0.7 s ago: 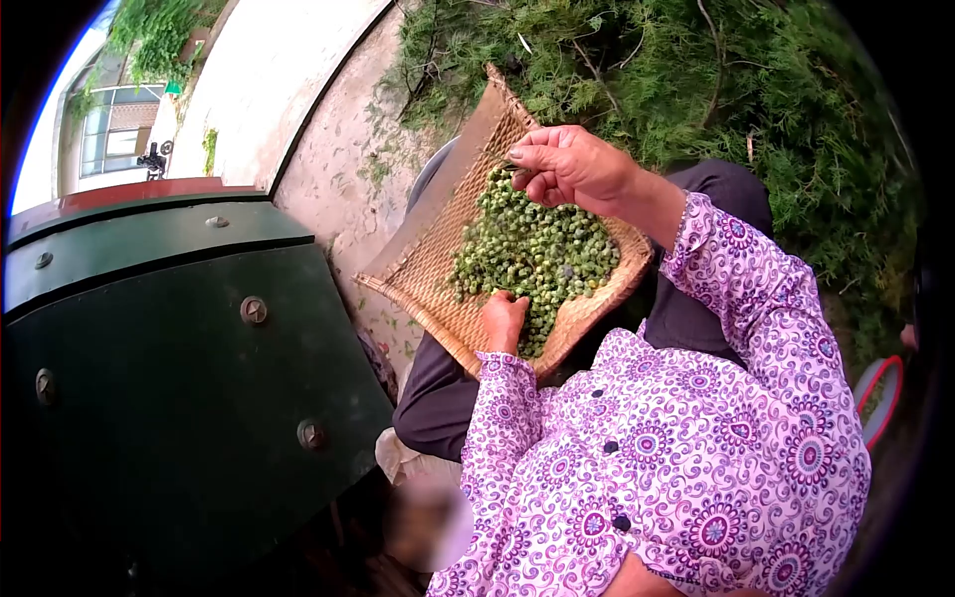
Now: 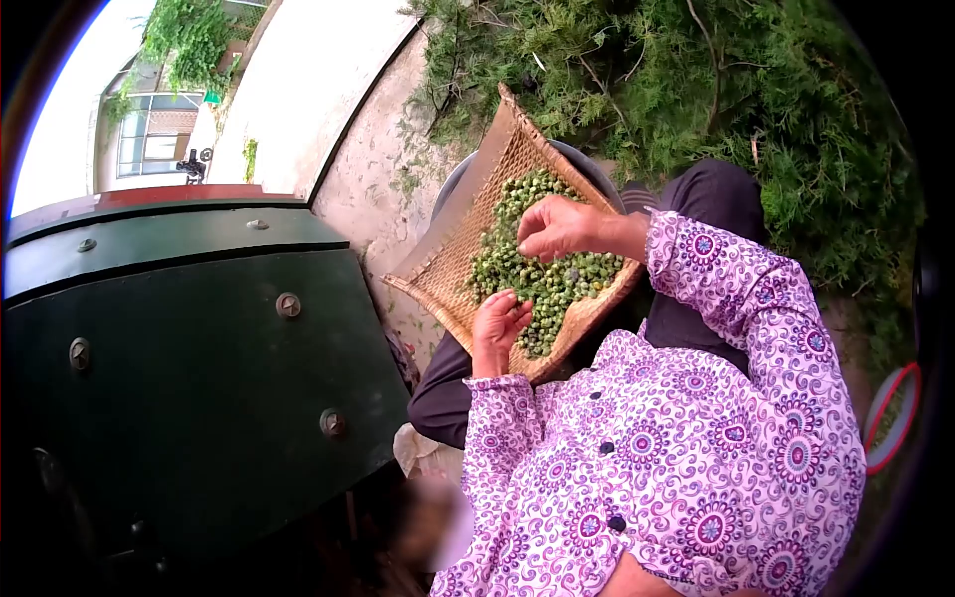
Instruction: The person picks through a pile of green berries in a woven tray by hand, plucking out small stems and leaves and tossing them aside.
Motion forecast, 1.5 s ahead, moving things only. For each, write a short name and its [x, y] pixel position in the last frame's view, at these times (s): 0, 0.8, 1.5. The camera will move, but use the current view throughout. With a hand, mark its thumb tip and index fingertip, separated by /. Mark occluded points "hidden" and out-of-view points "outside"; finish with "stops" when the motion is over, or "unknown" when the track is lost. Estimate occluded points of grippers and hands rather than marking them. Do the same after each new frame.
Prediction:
left hand: [512, 296]/[510, 290] [470, 285]/[468, 282] [483, 278]/[483, 275]
right hand: [524, 249]/[523, 245] [559, 266]/[549, 257] [542, 234]/[544, 217]

